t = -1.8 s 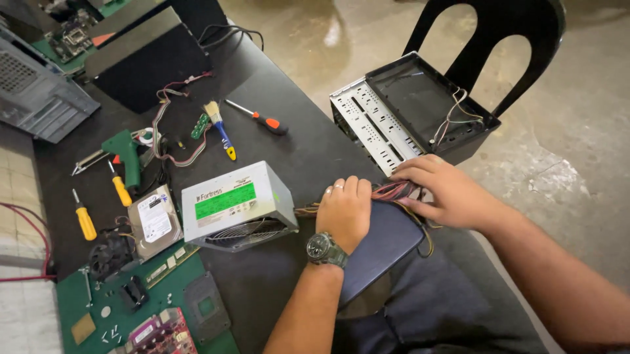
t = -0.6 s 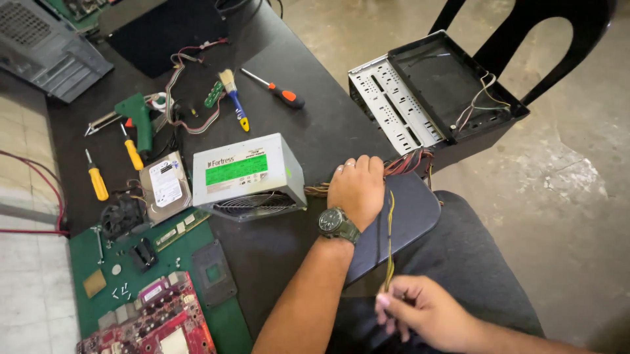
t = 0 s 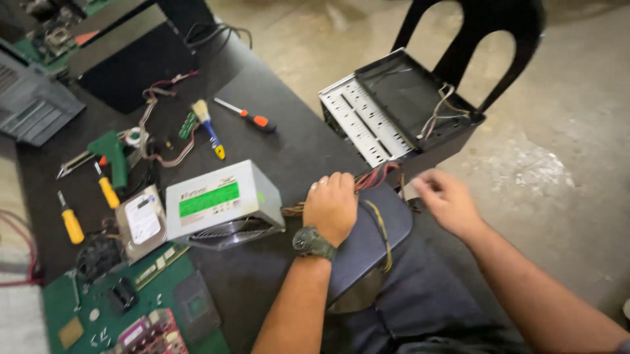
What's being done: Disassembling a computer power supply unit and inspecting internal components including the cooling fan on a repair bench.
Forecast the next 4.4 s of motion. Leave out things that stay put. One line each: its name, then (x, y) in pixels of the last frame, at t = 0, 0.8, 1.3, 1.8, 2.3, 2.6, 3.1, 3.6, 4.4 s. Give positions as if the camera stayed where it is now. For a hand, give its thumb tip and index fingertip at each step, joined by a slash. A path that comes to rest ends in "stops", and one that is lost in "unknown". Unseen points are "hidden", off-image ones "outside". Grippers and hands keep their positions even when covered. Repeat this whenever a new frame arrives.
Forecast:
right hand: (416, 181)/(417, 185) (499, 206)/(514, 232) (573, 177)/(548, 189) (493, 234)/(478, 240) (414, 184)/(408, 164) (420, 176)/(416, 163) (402, 169)/(391, 157) (407, 188)/(398, 177) (434, 196)/(418, 182)

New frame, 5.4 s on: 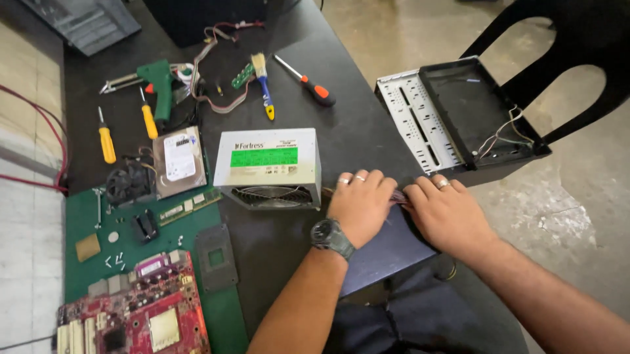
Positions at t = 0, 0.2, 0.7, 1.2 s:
multicolored power supply cable bundle: (399, 197) (391, 197) (378, 192) (389, 196)
left hand: (390, 204)/(388, 187) (379, 203)/(379, 180) (363, 220)/(368, 202) (369, 196)/(374, 184)

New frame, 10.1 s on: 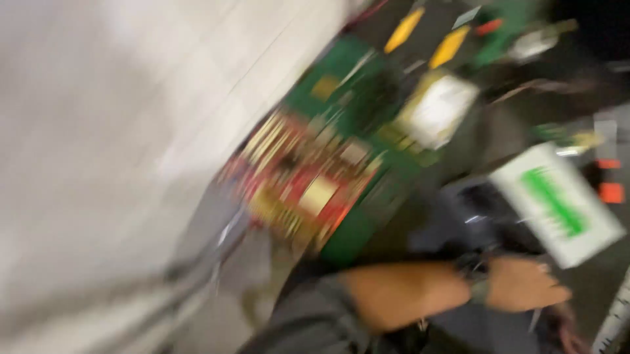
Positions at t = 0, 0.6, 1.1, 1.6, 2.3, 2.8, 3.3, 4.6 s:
multicolored power supply cable bundle: (563, 320) (538, 321) (517, 322) (515, 281) (522, 279) (523, 277) (524, 276) (550, 286)

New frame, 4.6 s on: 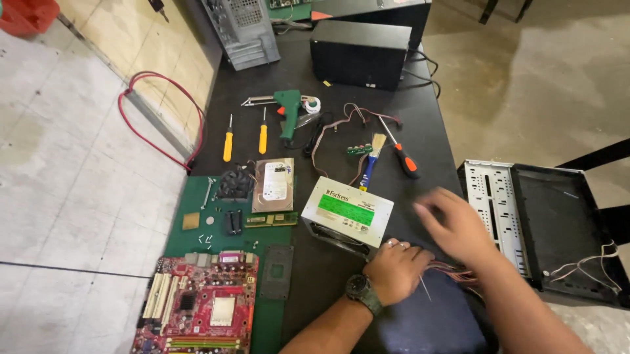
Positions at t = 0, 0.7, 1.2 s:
right hand: (418, 208)/(419, 210) (348, 168)/(351, 162) (357, 151)/(357, 152)

